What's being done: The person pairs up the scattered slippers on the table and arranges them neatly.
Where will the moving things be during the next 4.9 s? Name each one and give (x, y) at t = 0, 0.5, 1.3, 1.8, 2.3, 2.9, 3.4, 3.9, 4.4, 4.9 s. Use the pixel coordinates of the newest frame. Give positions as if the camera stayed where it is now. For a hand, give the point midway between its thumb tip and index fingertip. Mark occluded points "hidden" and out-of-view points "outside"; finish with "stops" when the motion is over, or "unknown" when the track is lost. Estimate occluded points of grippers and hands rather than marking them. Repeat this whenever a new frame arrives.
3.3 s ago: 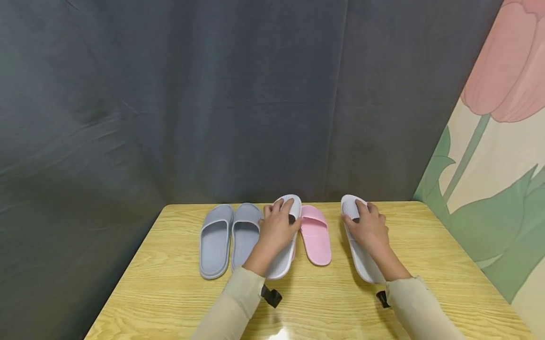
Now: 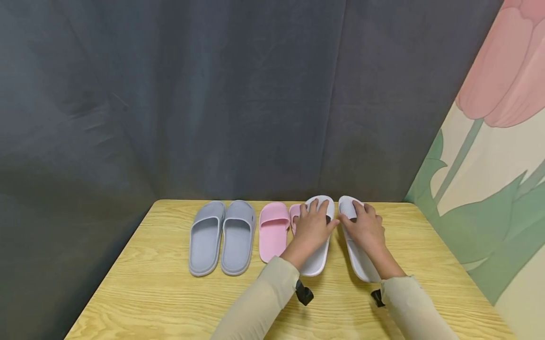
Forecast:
white slipper: (316, 236) (321, 236) (331, 236) (335, 237) (339, 237) stops
white slipper: (360, 239) (364, 238) (371, 240) (375, 241) (380, 242) stops
left hand: (340, 209) (344, 209) (352, 210) (356, 211) (360, 212) stops
right hand: (355, 208) (359, 207) (366, 209) (370, 210) (376, 213) stops

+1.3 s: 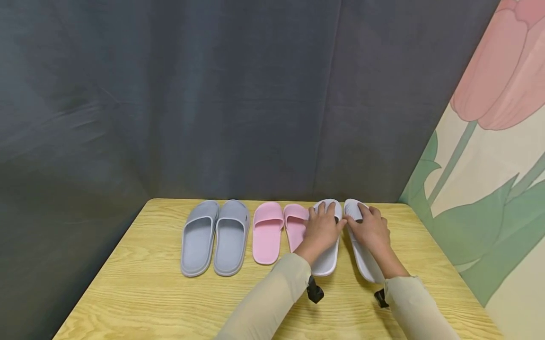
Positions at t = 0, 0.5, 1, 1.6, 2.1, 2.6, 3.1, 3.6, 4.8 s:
white slipper: (324, 237) (328, 238) (332, 238) (334, 240) stops
white slipper: (364, 241) (368, 242) (373, 243) stops
left hand: (346, 210) (350, 212) (354, 213) (355, 216) (356, 217) (357, 215) (354, 216) stops
right hand: (360, 210) (364, 211) (369, 213) (371, 216) (370, 217) stops

